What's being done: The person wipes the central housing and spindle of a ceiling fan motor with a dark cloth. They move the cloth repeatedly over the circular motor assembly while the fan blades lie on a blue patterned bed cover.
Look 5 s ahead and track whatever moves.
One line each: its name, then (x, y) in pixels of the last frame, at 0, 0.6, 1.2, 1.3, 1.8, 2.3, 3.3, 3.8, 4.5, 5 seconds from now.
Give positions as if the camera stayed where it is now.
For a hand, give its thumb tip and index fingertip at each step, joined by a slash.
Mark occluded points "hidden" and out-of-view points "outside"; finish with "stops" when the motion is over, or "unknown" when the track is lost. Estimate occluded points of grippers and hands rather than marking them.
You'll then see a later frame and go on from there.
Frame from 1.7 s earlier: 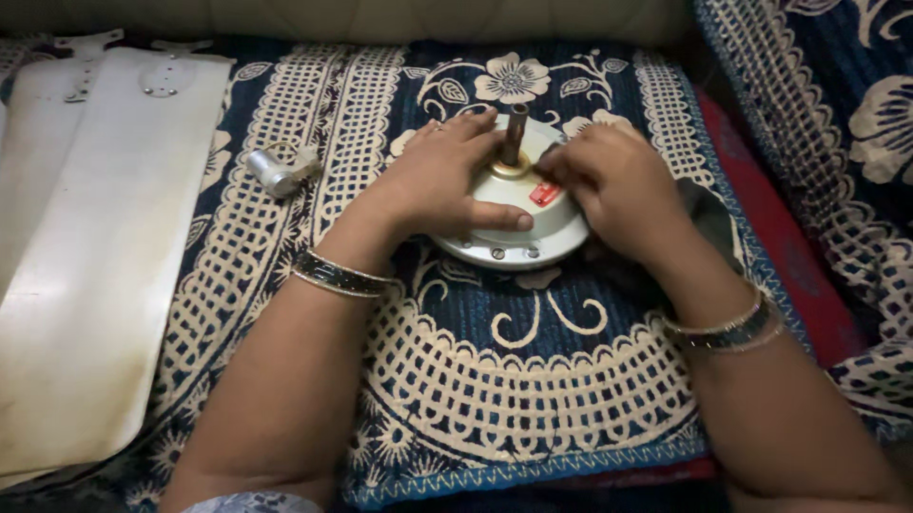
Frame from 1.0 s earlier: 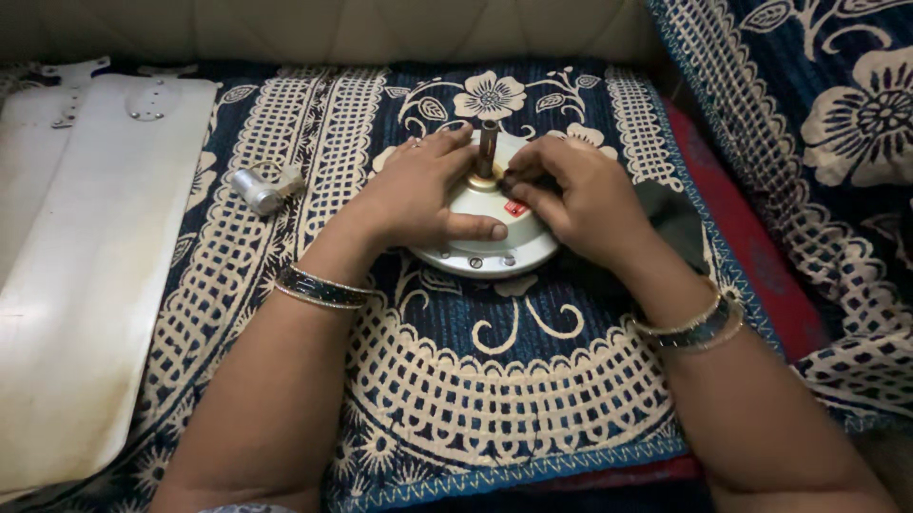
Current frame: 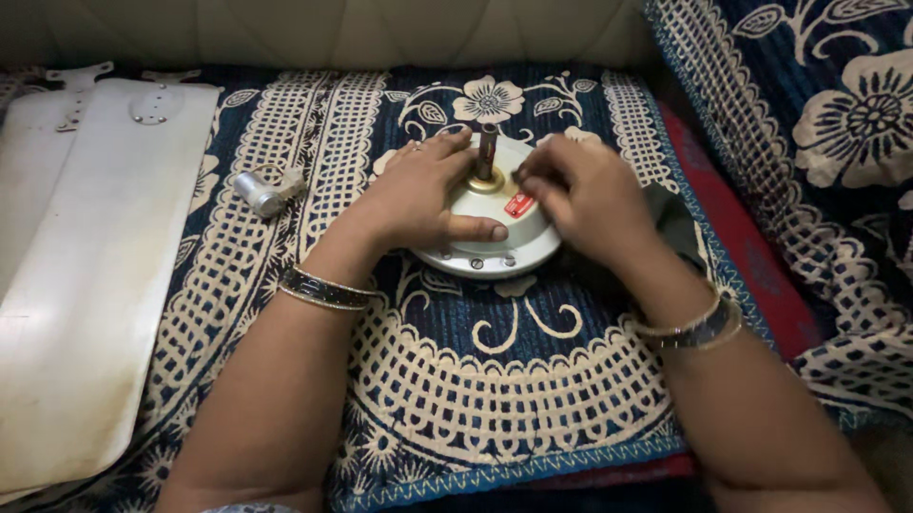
right hand: (526, 179)/(531, 167) (518, 211)/(517, 192) (535, 201)/(535, 186) (525, 220)/(522, 202) (529, 208)/(512, 195) (524, 198)/(524, 186) (521, 212)/(518, 205) (519, 223)/(515, 211) (521, 206)/(519, 198) (523, 224)/(517, 214)

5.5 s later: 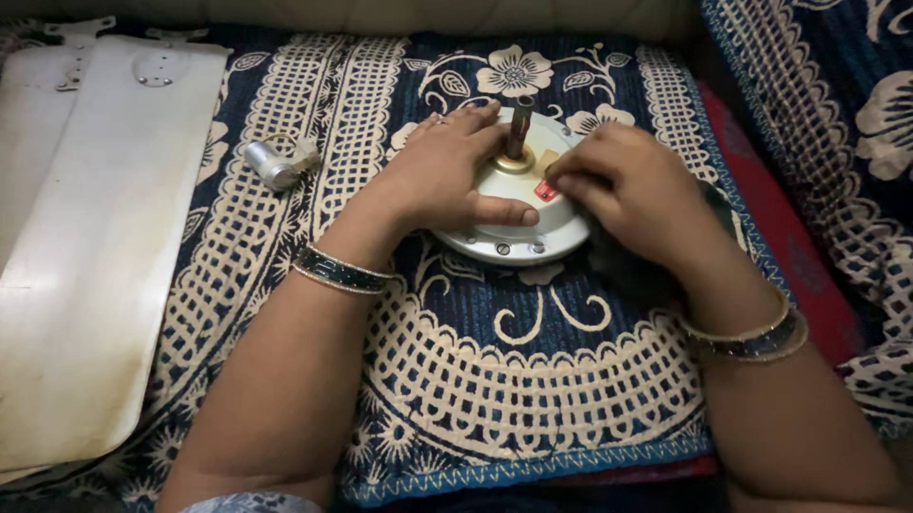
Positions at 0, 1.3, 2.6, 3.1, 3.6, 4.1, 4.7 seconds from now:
dark cloth: (690, 228) (691, 225) (702, 224) (696, 228) (696, 226) (711, 223) (693, 230)
left hand: (529, 222)/(511, 139) (527, 224)/(510, 140) (527, 226)/(512, 143) (526, 224)/(513, 144) (547, 221)/(515, 129) (537, 238)/(505, 139) (547, 227)/(489, 134)
right hand: (560, 194)/(554, 182) (564, 181)/(564, 171) (552, 199)/(548, 189) (561, 180)/(560, 171) (565, 179)/(567, 171) (561, 195)/(563, 185) (558, 158)/(570, 130)

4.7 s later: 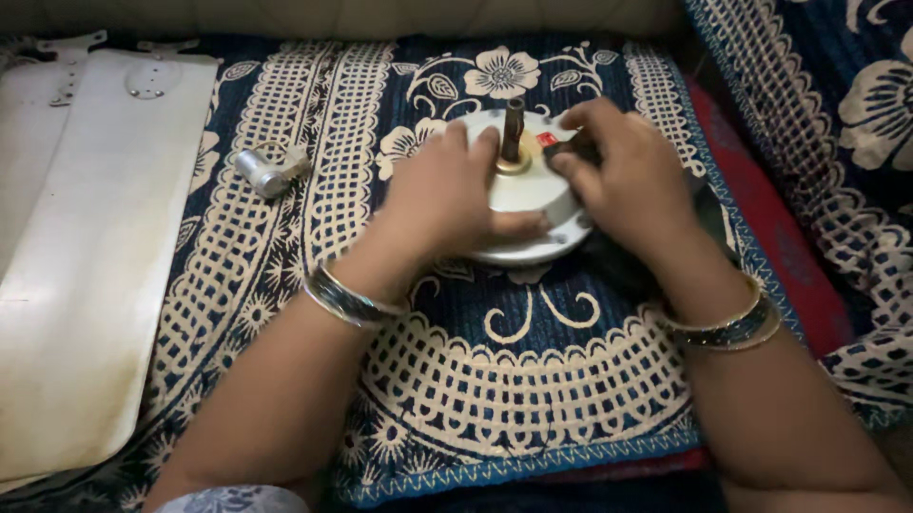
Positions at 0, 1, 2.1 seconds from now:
dark cloth: (685, 231) (698, 226) (696, 209)
left hand: (540, 231)/(481, 141) (535, 262)/(501, 146) (533, 256)/(521, 146)
right hand: (549, 163)/(560, 136) (550, 166)/(562, 150) (569, 229)/(562, 208)

